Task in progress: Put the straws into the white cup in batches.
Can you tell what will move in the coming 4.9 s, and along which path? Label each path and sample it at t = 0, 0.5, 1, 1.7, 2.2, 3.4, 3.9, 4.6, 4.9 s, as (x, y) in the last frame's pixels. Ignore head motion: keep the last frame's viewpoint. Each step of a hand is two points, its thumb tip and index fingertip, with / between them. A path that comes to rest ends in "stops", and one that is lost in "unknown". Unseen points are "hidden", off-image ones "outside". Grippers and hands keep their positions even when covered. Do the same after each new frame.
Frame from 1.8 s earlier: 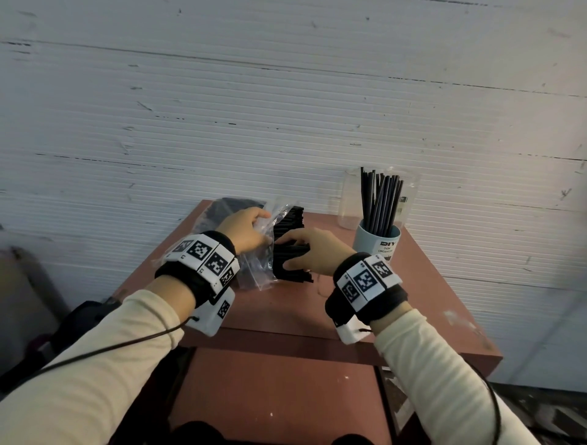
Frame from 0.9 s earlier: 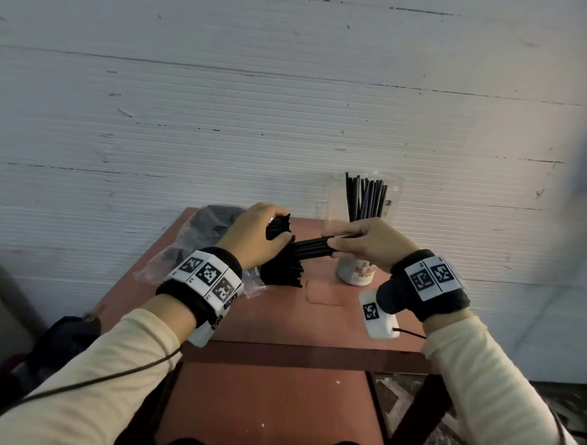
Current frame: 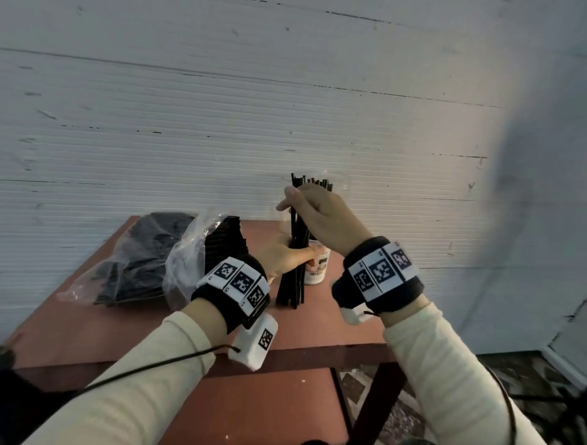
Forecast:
bunch of black straws: (295, 251) (299, 254) (350, 183) (316, 213) hidden hidden hidden hidden hidden
bunch of black straws: hidden hidden hidden hidden hidden hidden (197, 240) (220, 237) (241, 231)
left hand: (327, 244)/(317, 262) (328, 261)/(316, 272) (334, 245)/(295, 204) (338, 248)/(311, 221) (304, 251)/(288, 215) (171, 246)/(186, 225) (179, 245)/(190, 224) (188, 238)/(192, 219) (254, 254)/(244, 213)
right hand: (288, 188)/(279, 209) (281, 236)/(287, 209) (352, 156)/(363, 165) (300, 197)/(316, 188) (301, 178)/(303, 158) (193, 266)/(180, 250) (215, 234)/(201, 229) (254, 223)/(241, 218) (272, 219)/(259, 210)

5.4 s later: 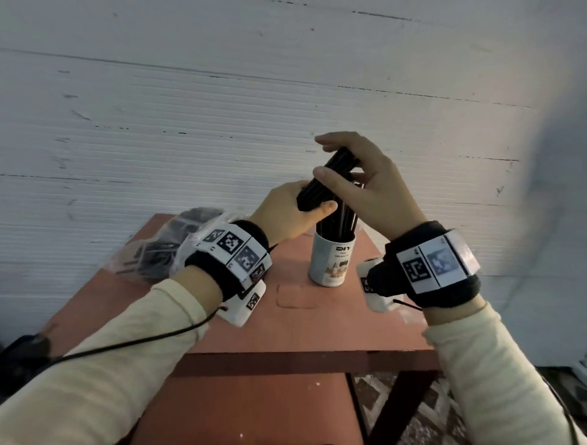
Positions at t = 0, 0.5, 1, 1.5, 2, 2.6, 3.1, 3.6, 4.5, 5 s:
bunch of black straws: (314, 195) (323, 215) (314, 255) (314, 252) (333, 250) (364, 184) (342, 210) (336, 216) hidden hidden
left hand: (336, 202)/(325, 204) (355, 215)/(348, 207) (338, 272)/(335, 263) (342, 256)/(328, 276) (362, 282)/(353, 268) (353, 256)/(327, 215) (353, 255)/(335, 224) (346, 257)/(328, 222) (330, 245)/(308, 214) (219, 240)/(217, 221)
right hand: (321, 167)/(319, 139) (324, 164)/(318, 144) (303, 211)/(298, 195) (302, 210)/(315, 172) (315, 233)/(322, 230) (357, 166)/(360, 169) (324, 197)/(332, 189) (335, 190)/(325, 175) (343, 175)/(335, 163) (231, 249)/(229, 240)

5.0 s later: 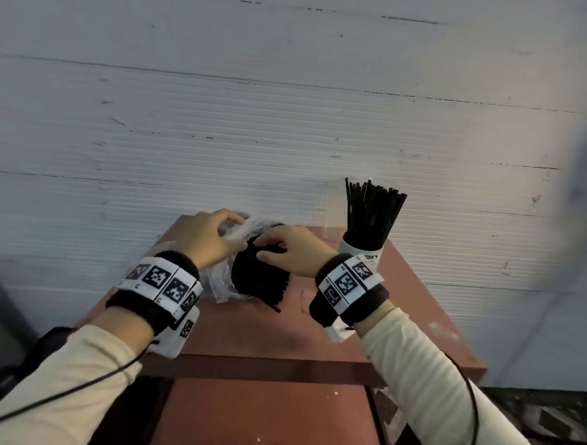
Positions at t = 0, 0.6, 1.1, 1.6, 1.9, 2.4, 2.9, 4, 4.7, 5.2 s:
bunch of black straws: hidden hidden hidden (248, 239) (249, 241) (267, 235) (302, 223) (331, 258) (335, 261) (336, 247)
left hand: (246, 244)/(245, 225) (220, 239)/(231, 223) (227, 233)/(227, 219) (229, 233)/(230, 220) (231, 235)/(230, 221) (245, 232)/(236, 211) (310, 236)/(299, 237) (363, 251)/(353, 263) (366, 266)/(358, 274) (365, 261)/(356, 257)
right hand: (259, 253)/(256, 244) (237, 262)/(224, 253) (254, 245)/(242, 235) (242, 243)/(234, 234) (241, 249)/(235, 245) (287, 237)/(279, 235) (323, 221)/(310, 206) (326, 213)/(320, 201) (326, 225)/(329, 214) (328, 207)/(328, 192)

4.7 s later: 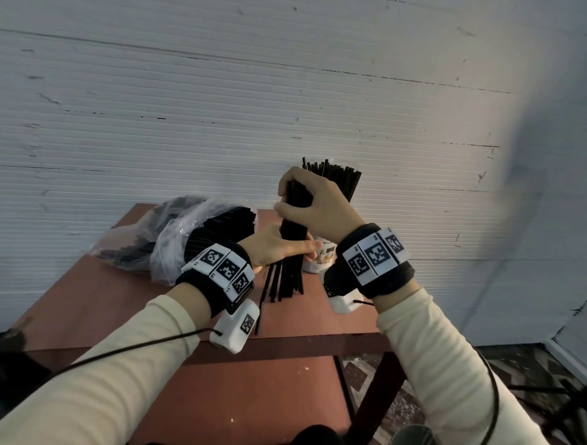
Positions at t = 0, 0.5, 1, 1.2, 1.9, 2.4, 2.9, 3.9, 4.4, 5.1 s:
bunch of black straws: (292, 240) (292, 226) (284, 231) (290, 225) (355, 158) (335, 174) (334, 184) (327, 198) hidden hidden
white cup: (318, 253) (318, 253) (318, 253) (318, 253) (319, 248) (318, 248) (319, 247) (320, 246) (321, 245) (310, 240)
left hand: (322, 243)/(315, 252) (321, 239)/(313, 235) (314, 245)/(298, 259) (319, 242)/(299, 255) (331, 234)/(301, 190) (332, 239)/(315, 207) (334, 240)/(317, 206) (331, 239)/(317, 202) (339, 242)/(324, 212) (204, 199)/(210, 191)
right hand: (280, 204)/(282, 193) (281, 186)/(280, 171) (271, 193)/(288, 159) (274, 201)/(292, 164) (347, 137)/(355, 142) (315, 163)/(336, 173) (315, 173)/(334, 175) (306, 154)/(312, 116) (327, 162)/(320, 168) (239, 231)/(229, 232)

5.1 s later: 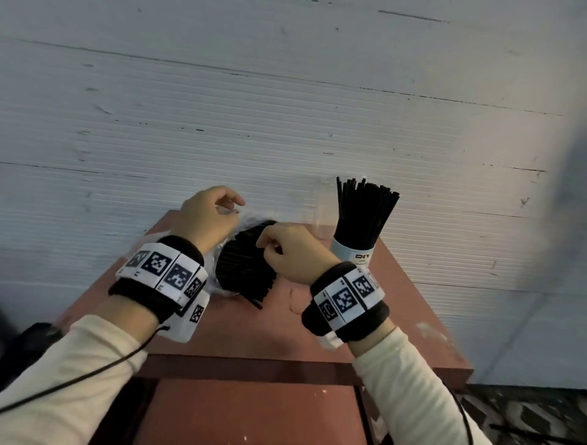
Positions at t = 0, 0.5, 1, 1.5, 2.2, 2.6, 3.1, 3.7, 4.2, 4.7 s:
bunch of black straws: hidden hidden hidden (227, 244) (246, 234) (252, 234) (272, 229) (344, 187) (336, 251) (333, 256)
left hand: (239, 213)/(246, 204) (193, 244)/(216, 230) (205, 241)/(215, 225) (209, 243)/(220, 226) (219, 241)/(225, 223) (223, 245)/(230, 225) (274, 250)/(277, 220) (368, 200)/(339, 218) (364, 255)/(355, 259) (362, 261)/(346, 281)
right hand: (271, 246)/(261, 247) (221, 271)/(209, 248) (231, 256)/(217, 246) (217, 254)/(214, 240) (254, 236)/(248, 230) (262, 227)/(257, 224) (289, 221)/(280, 219) (374, 134)/(389, 87) (333, 197)/(332, 161) (323, 221)/(331, 182)

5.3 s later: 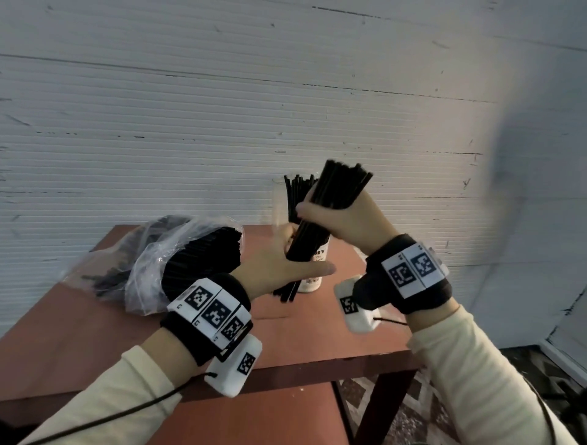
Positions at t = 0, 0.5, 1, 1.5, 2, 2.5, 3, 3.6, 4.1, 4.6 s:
bunch of black straws: (314, 229) (340, 177) (330, 187) (334, 188) (333, 189) (334, 196) (320, 211) (318, 201) hidden hidden
single black straw: hidden hidden hidden hidden hidden hidden hidden hidden (347, 228) (346, 213)
left hand: (337, 268)/(318, 242) (326, 254)/(308, 218) (323, 255)/(318, 228) (325, 260)/(324, 234) (316, 250)/(312, 237) (316, 257)/(316, 239) (318, 264)/(298, 226) (318, 262)/(303, 220) (321, 264)/(305, 221) (314, 264)/(314, 234)
right hand: (298, 208)/(306, 213) (333, 153)/(337, 159) (315, 169)/(327, 172) (321, 168)/(327, 174) (318, 169)/(324, 175) (322, 175)/(325, 181) (299, 195)/(320, 195) (312, 170)/(338, 123) (345, 193)/(336, 170) (350, 182)/(364, 168)

